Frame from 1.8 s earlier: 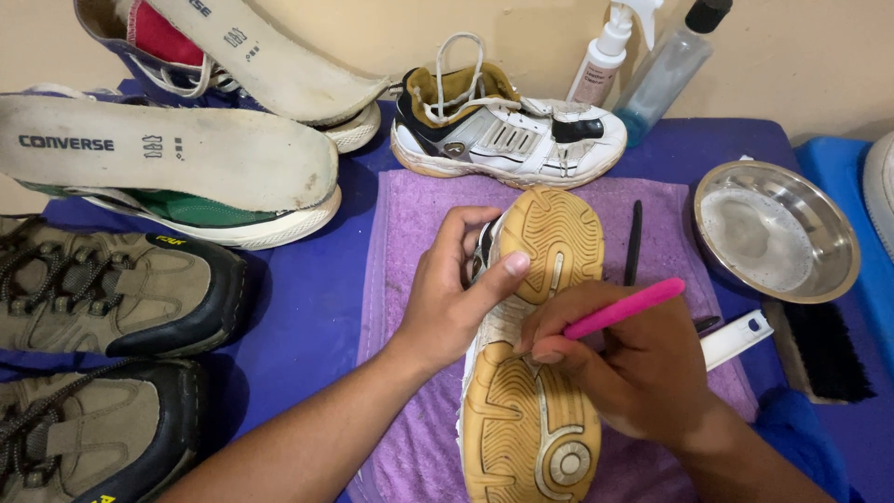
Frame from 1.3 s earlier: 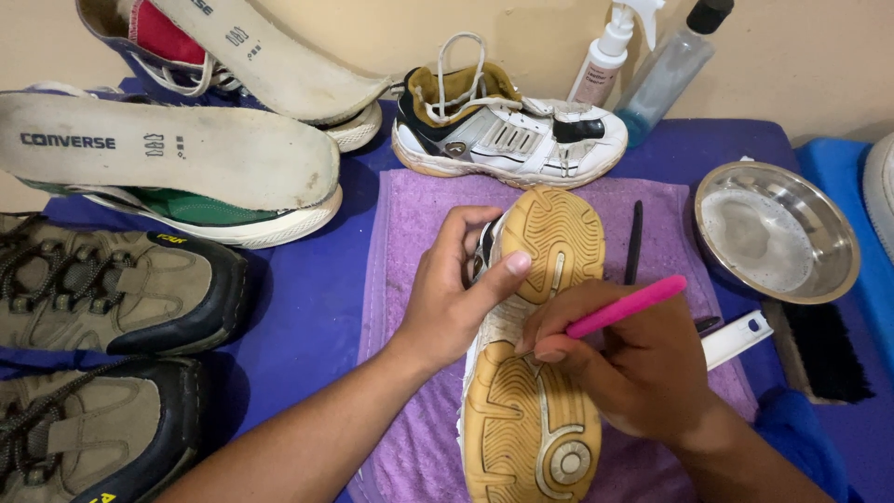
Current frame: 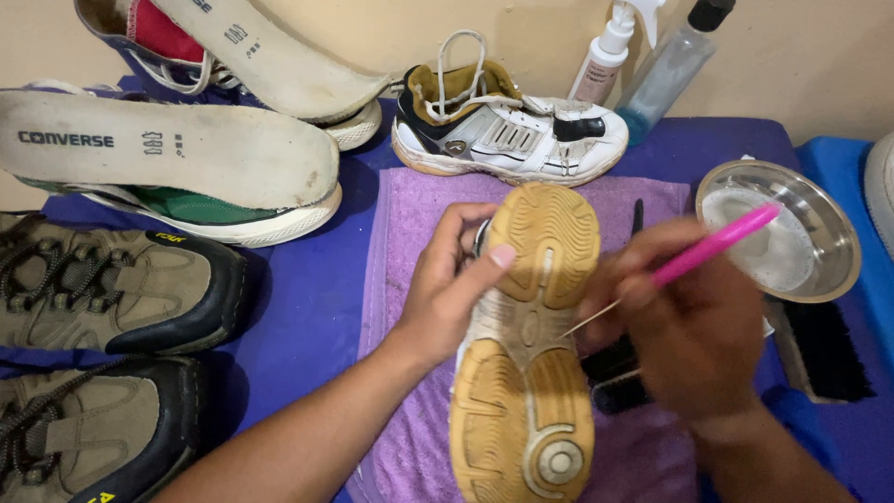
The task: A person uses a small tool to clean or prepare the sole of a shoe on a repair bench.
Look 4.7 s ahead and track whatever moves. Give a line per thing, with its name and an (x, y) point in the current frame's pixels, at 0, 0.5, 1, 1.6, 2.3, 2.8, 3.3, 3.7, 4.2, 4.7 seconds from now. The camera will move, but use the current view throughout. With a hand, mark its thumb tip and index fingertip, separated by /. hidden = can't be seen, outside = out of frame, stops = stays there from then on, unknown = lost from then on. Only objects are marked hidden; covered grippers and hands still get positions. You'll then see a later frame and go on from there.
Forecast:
pink-handled metal pick: (676, 268) (632, 213) (639, 191) (625, 331) (584, 326) (567, 299) (580, 302) (573, 306) (565, 305) (569, 311)
left hand: (507, 251)/(502, 217) (481, 245)/(494, 219) (491, 245)/(497, 215) (510, 250)/(499, 214) (518, 251)/(499, 213) stops
right hand: (626, 282)/(629, 270) (602, 223)/(624, 217) (613, 208)/(625, 215) (563, 363)/(546, 360) (527, 350)/(524, 359) (510, 344)/(562, 246) (533, 338)/(557, 302) (521, 338)/(539, 328) (522, 335)/(562, 293) (520, 344)/(556, 309)

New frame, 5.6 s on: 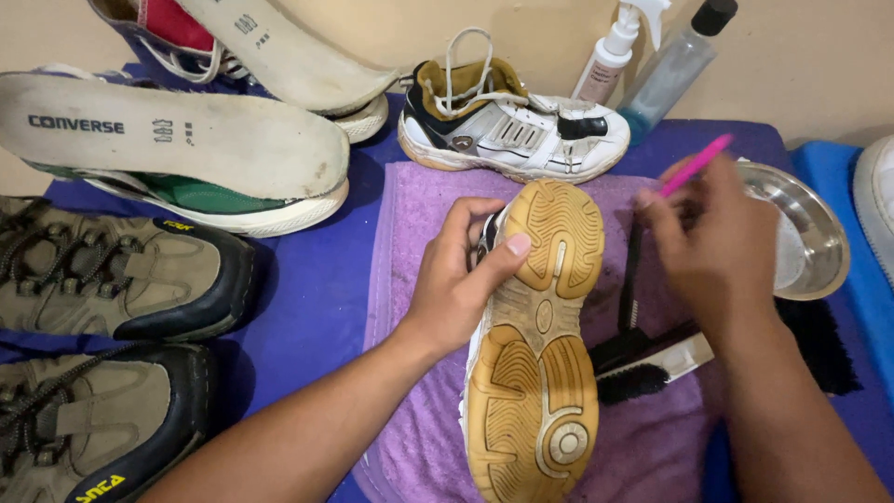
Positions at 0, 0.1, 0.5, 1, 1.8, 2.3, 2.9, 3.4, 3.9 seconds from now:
pink-handled metal pick: (676, 180) (652, 197) (713, 178) (565, 352) (543, 366) (536, 368) (520, 344) (512, 334) (535, 359)
right hand: (645, 193)/(671, 179) (631, 207)/(650, 195) (661, 189)/(692, 179) (516, 421)/(621, 243) (504, 407)/(558, 297) (499, 405)/(552, 316) (488, 386)/(518, 276) (487, 377)/(513, 257) (500, 397)/(551, 299)

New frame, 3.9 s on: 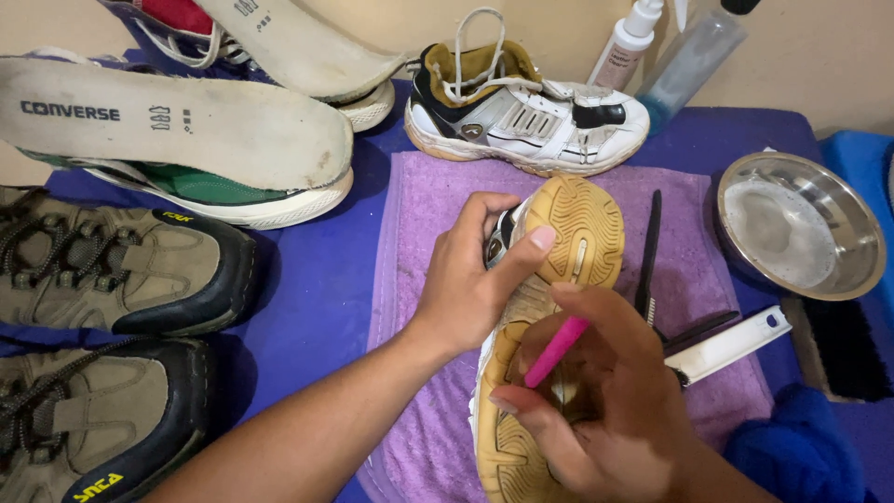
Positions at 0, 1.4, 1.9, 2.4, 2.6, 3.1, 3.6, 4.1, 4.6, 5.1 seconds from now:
pink-handled metal pick: (546, 361) (531, 324) (527, 338) (520, 328) (521, 329) (525, 315) (534, 318) (532, 310) (529, 325) (534, 331)
left hand: (545, 236)/(523, 212) (544, 241)/(527, 217) (549, 242)/(527, 214) (551, 240)/(530, 217) (541, 243)/(525, 215) (533, 253)/(528, 214) (546, 243)/(529, 219) (541, 251)/(527, 213) (541, 245)/(530, 217) (557, 242)/(530, 214)
right hand: (508, 399)/(564, 297) (497, 375)/(539, 246) (493, 385)/(525, 268) (486, 384)/(513, 259) (487, 385)/(514, 260) (495, 357)/(522, 239) (497, 347)/(531, 244) (497, 341)/(529, 238) (493, 358)/(538, 252) (495, 362)/(539, 263)

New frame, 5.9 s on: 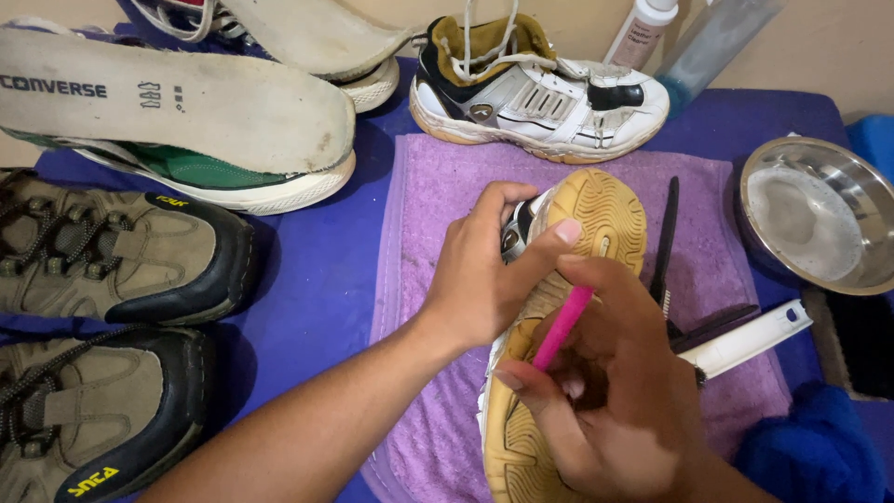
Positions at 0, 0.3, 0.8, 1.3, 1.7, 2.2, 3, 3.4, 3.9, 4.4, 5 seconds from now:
pink-handled metal pick: (555, 338) (538, 323) (535, 330) (525, 328) (527, 335) (519, 336) (518, 340) (559, 345) (687, 292) (702, 182) (867, 207)
left hand: (571, 227)/(540, 202) (550, 240)/(539, 204) (568, 231)/(538, 202) (573, 232)/(543, 204) (572, 233)/(543, 206) (577, 234)/(542, 202) (583, 243)/(542, 202) (575, 238)/(540, 197) (568, 234)/(544, 205) (555, 228)/(545, 203) (557, 228)/(543, 199)
right hand: (510, 371)/(564, 274) (503, 359)/(551, 243) (498, 370)/(549, 254) (493, 369)/(515, 262) (492, 372)/(520, 266) (491, 373)/(508, 264) (502, 362)/(500, 272) (520, 367)/(557, 270) (649, 276)/(762, 199) (679, 189)/(721, 127) (862, 171)/(812, 198)

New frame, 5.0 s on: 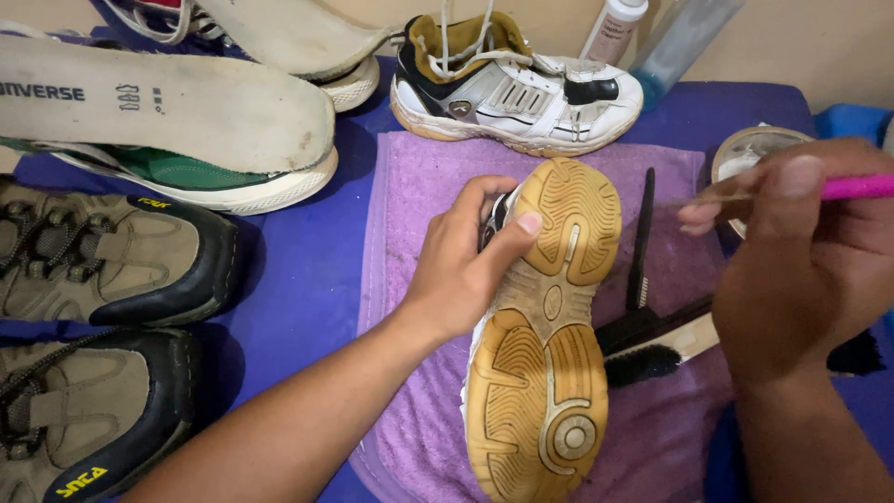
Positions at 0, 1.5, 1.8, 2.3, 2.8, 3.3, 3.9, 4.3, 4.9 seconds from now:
pink-handled metal pick: (817, 190) (596, 261) (584, 272) (573, 262) (564, 245) (544, 246) (559, 242) (571, 241) (553, 260)
left hand: (533, 218)/(521, 192) (519, 208)/(515, 182) (518, 207)/(514, 181) (522, 210)/(518, 182) (525, 212)/(516, 181) stops
right hand: (810, 155)/(769, 183) (560, 270)/(570, 309) (544, 295)/(530, 278) (517, 304)/(542, 270) (513, 285)/(554, 171) (522, 263)/(543, 159) (533, 256)/(557, 151) (541, 252)/(566, 166) (521, 273)/(548, 168)

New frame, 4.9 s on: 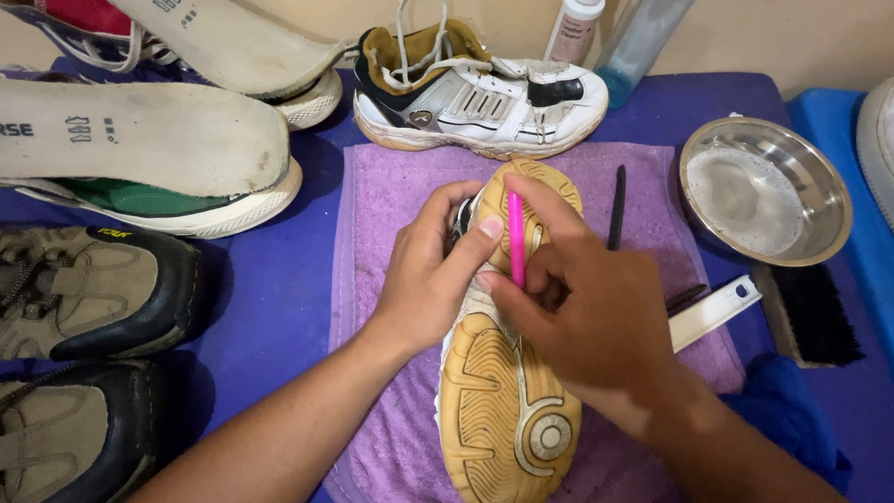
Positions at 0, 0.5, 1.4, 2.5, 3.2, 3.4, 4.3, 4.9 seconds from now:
pink-handled metal pick: (518, 267) (520, 270) (522, 282) (518, 289) (564, 260) (549, 277) (563, 313) (683, 199)
left hand: (492, 222)/(486, 191) (492, 222)/(486, 190) (491, 221)/(485, 189) (490, 223)/(484, 192) (486, 221)/(487, 190) (485, 219)/(487, 190) (475, 220)/(491, 191) (462, 228)/(487, 184)
right hand: (487, 281)/(508, 173) (494, 280)/(518, 188) (500, 286)/(521, 208) (503, 289)/(510, 219) (541, 254)/(572, 221) (519, 275)/(561, 201) (536, 302)/(554, 271) (666, 190)/(721, 126)

